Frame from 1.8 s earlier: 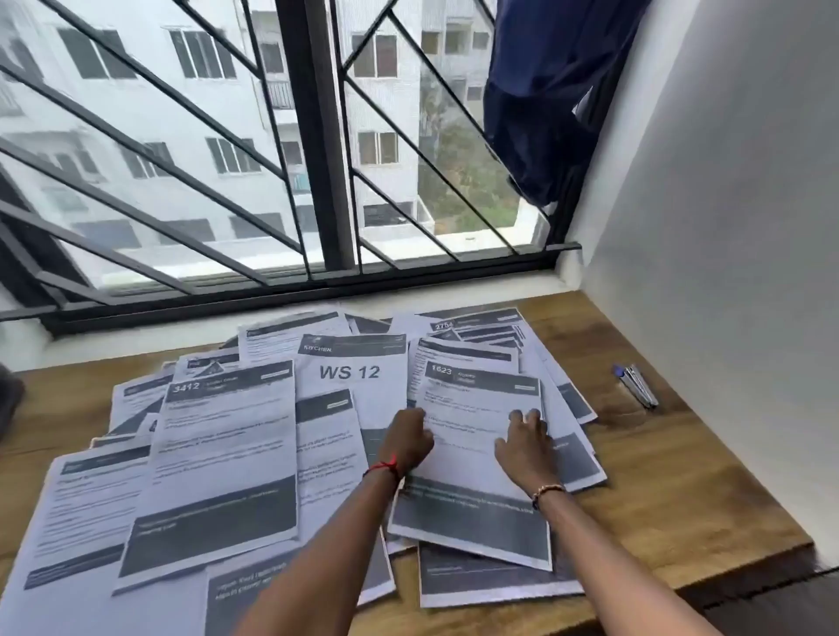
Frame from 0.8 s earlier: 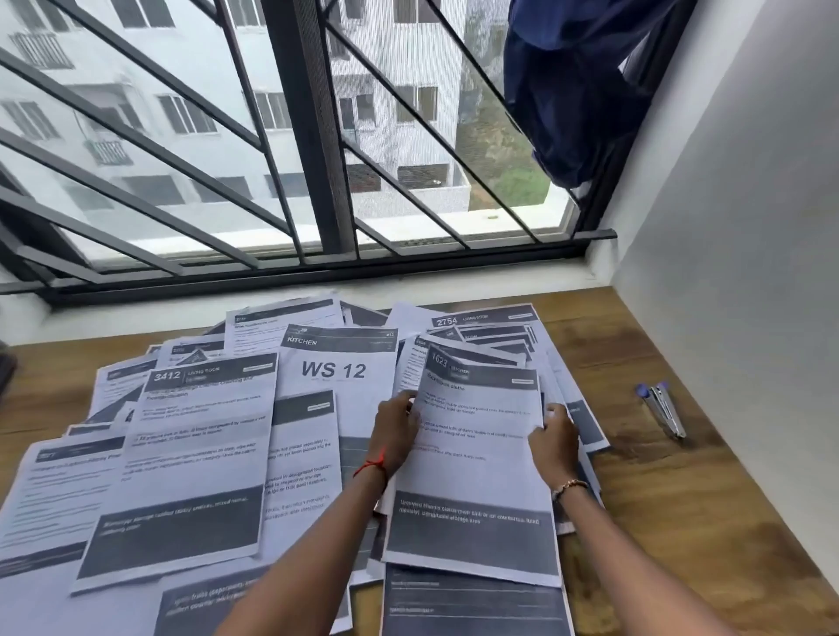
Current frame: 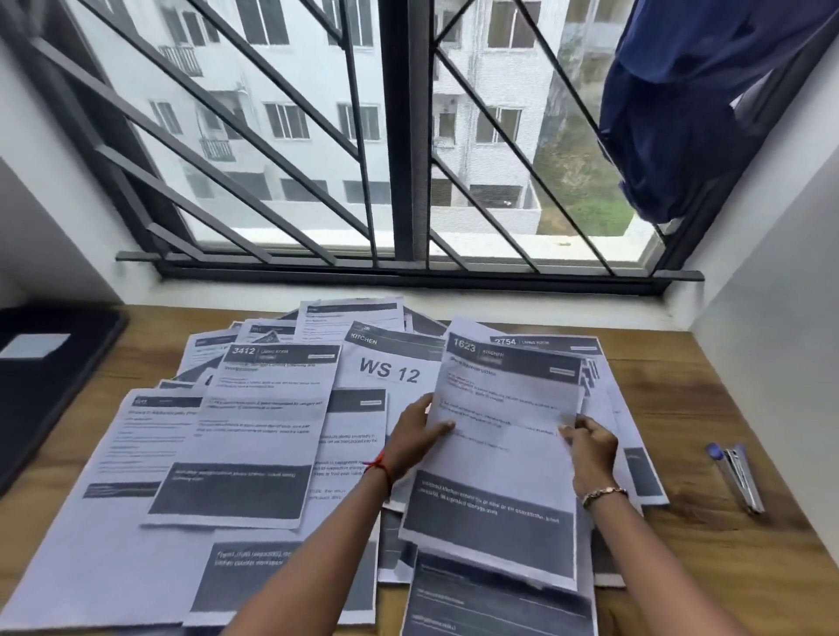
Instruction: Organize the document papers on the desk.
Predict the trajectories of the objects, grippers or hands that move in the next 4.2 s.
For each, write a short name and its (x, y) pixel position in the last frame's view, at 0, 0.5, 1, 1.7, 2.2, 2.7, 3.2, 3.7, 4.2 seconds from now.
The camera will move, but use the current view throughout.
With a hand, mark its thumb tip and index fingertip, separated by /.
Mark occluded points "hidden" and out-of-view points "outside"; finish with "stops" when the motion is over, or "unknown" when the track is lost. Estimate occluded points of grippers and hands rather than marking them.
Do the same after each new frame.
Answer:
printed sheet 1623 and papers gathered with it: (502, 455) (431, 434) (394, 433) (290, 429) (277, 439) (424, 445) (392, 487) (337, 505) (376, 501)
printed sheet 3412: (253, 430) (253, 430) (253, 430) (227, 377) (273, 442) (418, 453) hidden hidden hidden
printed sheet 2639: (315, 505) (315, 505) (315, 505) (315, 505) (315, 505) (303, 504) (292, 504) (322, 503) (367, 494)
left hand: (461, 423)/(453, 402) (375, 412)/(380, 392) (334, 415)/(331, 396) (235, 410)/(227, 393) (229, 413)/(228, 419) (249, 416)/(257, 439) (249, 480)/(235, 485) (273, 512)/(267, 476) (319, 498)/(305, 446)
right hand: (560, 429)/(559, 414) (486, 399)/(484, 389) (449, 396)/(454, 387) (349, 406)/(347, 411) (331, 416)/(324, 411) (471, 425)/(481, 425) (460, 487)/(451, 477) (384, 494)/(405, 452) (433, 493)/(429, 487)

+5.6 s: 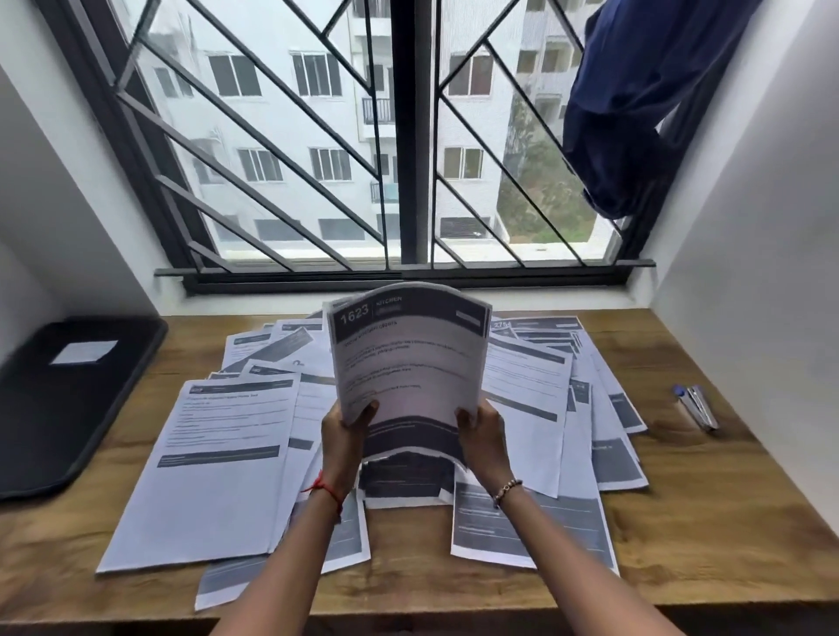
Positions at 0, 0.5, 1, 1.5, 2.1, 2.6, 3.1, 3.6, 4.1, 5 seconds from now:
printed sheet 1623 and papers gathered with it: (409, 376) (431, 385) (471, 426) (541, 444) (543, 441) (544, 445) (548, 443) (550, 442) (580, 430) (593, 433)
text sheet with thin dark stripes: (522, 409) (522, 409) (522, 409) (522, 409) (476, 398) (477, 394) (446, 363) (411, 380) (394, 379) (394, 379)
WS 15 Balcony sheet: (531, 505) (531, 505) (531, 505) (531, 505) (531, 505) (531, 505) (531, 505) (531, 505) (531, 505) (520, 423)
left hand: (376, 403)/(368, 395) (394, 386)/(372, 370) (441, 405)/(431, 384) (449, 396)/(451, 389) (473, 412)/(450, 377) (475, 405)/(446, 386) (398, 355)/(395, 359) (390, 384)/(369, 360) (504, 409)/(461, 370) (490, 403)/(478, 389)
right hand: (467, 407)/(457, 411) (489, 400)/(480, 386) (514, 423)/(514, 420) (593, 435)/(590, 428) (584, 424)/(587, 430) (587, 425)/(583, 434) (592, 422)/(581, 434) (593, 421)/(589, 432) (629, 417)/(633, 427) (648, 427)/(654, 436)

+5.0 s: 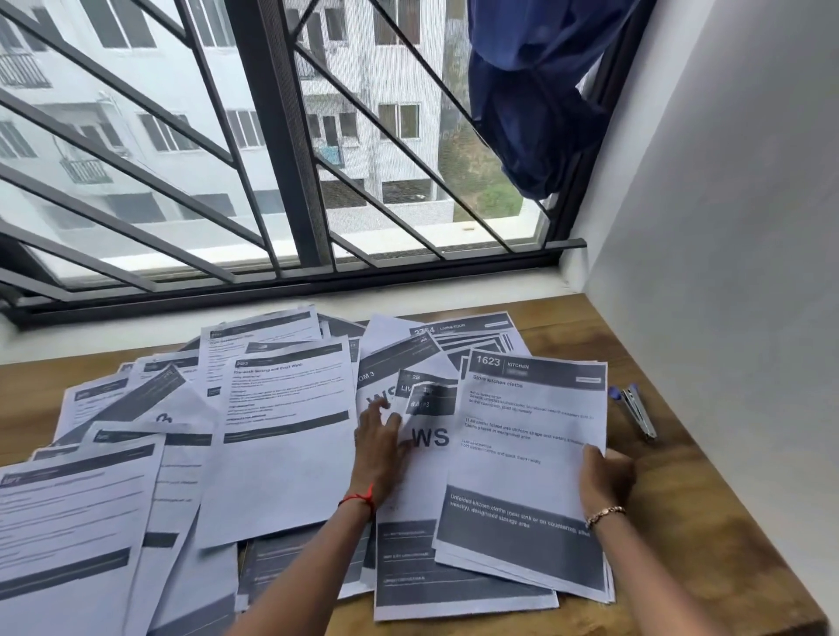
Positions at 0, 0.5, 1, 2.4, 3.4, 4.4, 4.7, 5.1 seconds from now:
printed sheet 1623 and papers gathered with it: (527, 466) (522, 469) (508, 444) (553, 441) (548, 450) (512, 435) (512, 437) (509, 429)
WS 15 Balcony sheet: (433, 492) (439, 491) (395, 447) (205, 408) stops
WS 08 Bedroom sheet: hidden hidden hidden (438, 458) (349, 452) (268, 470) stops
left hand: (411, 438)/(397, 421) (425, 443)/(410, 394) (359, 403)/(357, 401) (450, 485)/(438, 434) (287, 420)/(293, 396) (423, 440)/(418, 433) (434, 426)/(436, 418) (430, 403)/(427, 402)
right hand: (586, 455)/(592, 466) (581, 456)/(590, 468) (563, 434)/(568, 444) (610, 440)/(604, 445) (606, 447)/(603, 456) (557, 410)/(558, 421) (550, 408)/(549, 423) (557, 401)/(558, 419)

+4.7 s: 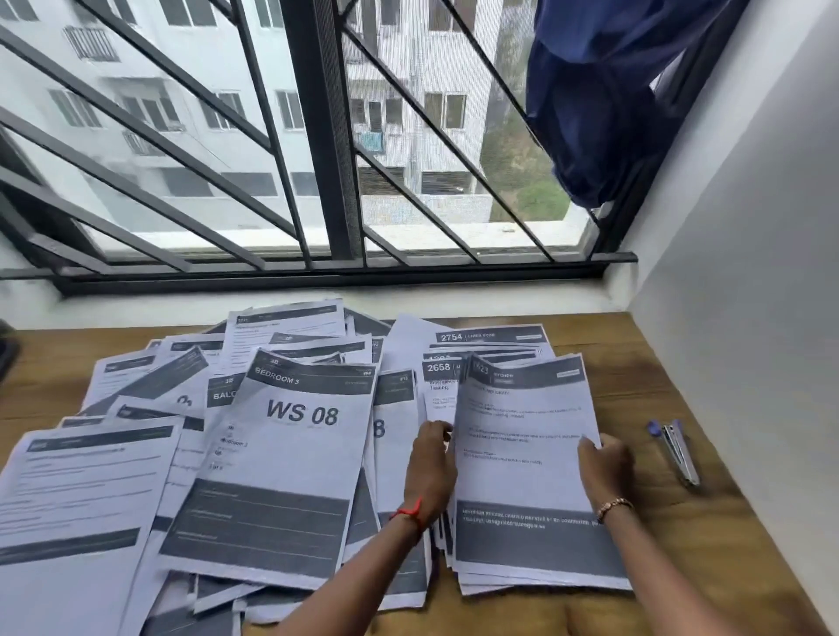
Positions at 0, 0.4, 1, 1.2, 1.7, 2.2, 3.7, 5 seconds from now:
printed sheet 1623 and papers gathered with it: (535, 466) (533, 456) (518, 446) (516, 456) (514, 460) (515, 457) stops
stack of numbered sheets with 2754: (478, 420) (478, 420) (478, 420) (478, 420) (478, 420) (478, 420) (504, 429) (503, 430)
left hand: (451, 443)/(455, 434) (450, 417)/(447, 416) (449, 420)/(438, 393) (456, 420)/(446, 391) (455, 436)/(470, 422) (458, 425)/(459, 426) (446, 396)/(455, 378) (442, 397)/(433, 363)
right hand: (581, 439)/(578, 456) (590, 433)/(588, 451) (567, 408)/(574, 408) (555, 406)/(567, 409) (549, 386)/(558, 391) (543, 382)/(563, 385) (545, 406)/(564, 397) (546, 399)/(557, 396)

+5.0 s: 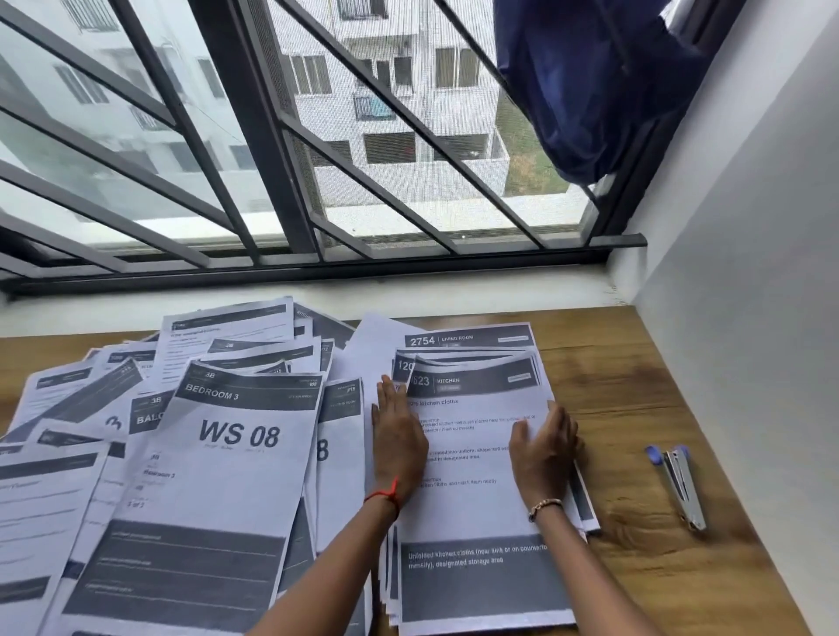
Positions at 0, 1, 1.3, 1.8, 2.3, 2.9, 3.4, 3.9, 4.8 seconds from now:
left hand: (405, 415)/(396, 376) (412, 406)/(390, 383) (412, 409)/(399, 377) (408, 410)/(395, 373) (411, 409)/(415, 393) (414, 413)/(398, 365) (419, 425)/(423, 363) (414, 413)/(402, 359) (420, 405)/(417, 361)

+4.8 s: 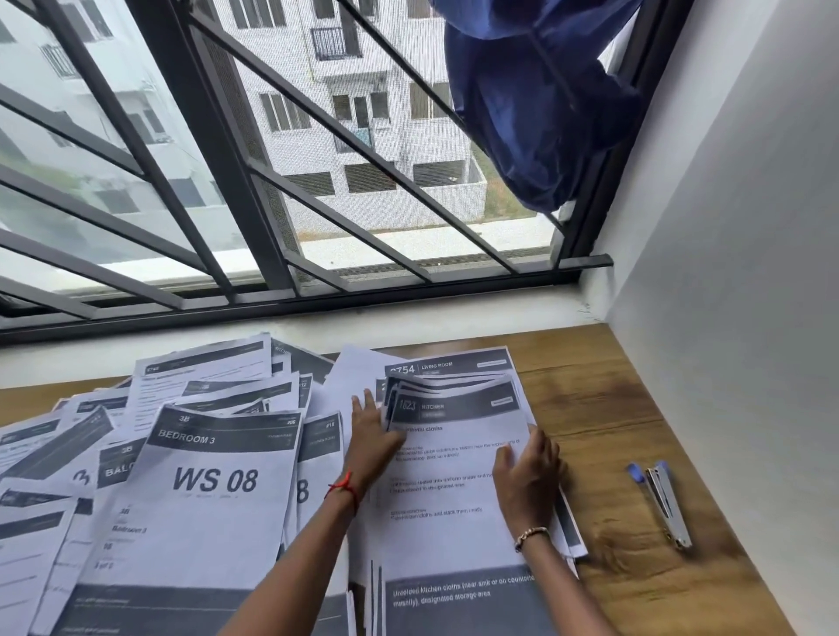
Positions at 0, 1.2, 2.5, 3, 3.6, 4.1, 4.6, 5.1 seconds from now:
printed sheet 1623 and papers gathered with it: (464, 511) (463, 510) (470, 501) (486, 480) (493, 451) (489, 460) (529, 501) (527, 498)
stack of numbered sheets with 2754: (461, 479) (462, 479) (474, 471) (495, 453) (497, 448) (491, 458) (530, 506) (529, 504)
left hand: (400, 438)/(397, 392) (396, 430)/(402, 419) (413, 480)/(412, 433) (412, 452)/(417, 436) (435, 492)/(419, 458) (432, 460)/(412, 446) (462, 495)/(453, 464) (455, 481)/(441, 446)
right hand: (506, 453)/(520, 437) (507, 449)/(518, 439) (500, 421)/(528, 417) (548, 419)/(565, 399) (547, 483)/(580, 443) (573, 483)/(575, 451) (586, 490)/(586, 462) (576, 474)/(596, 471)

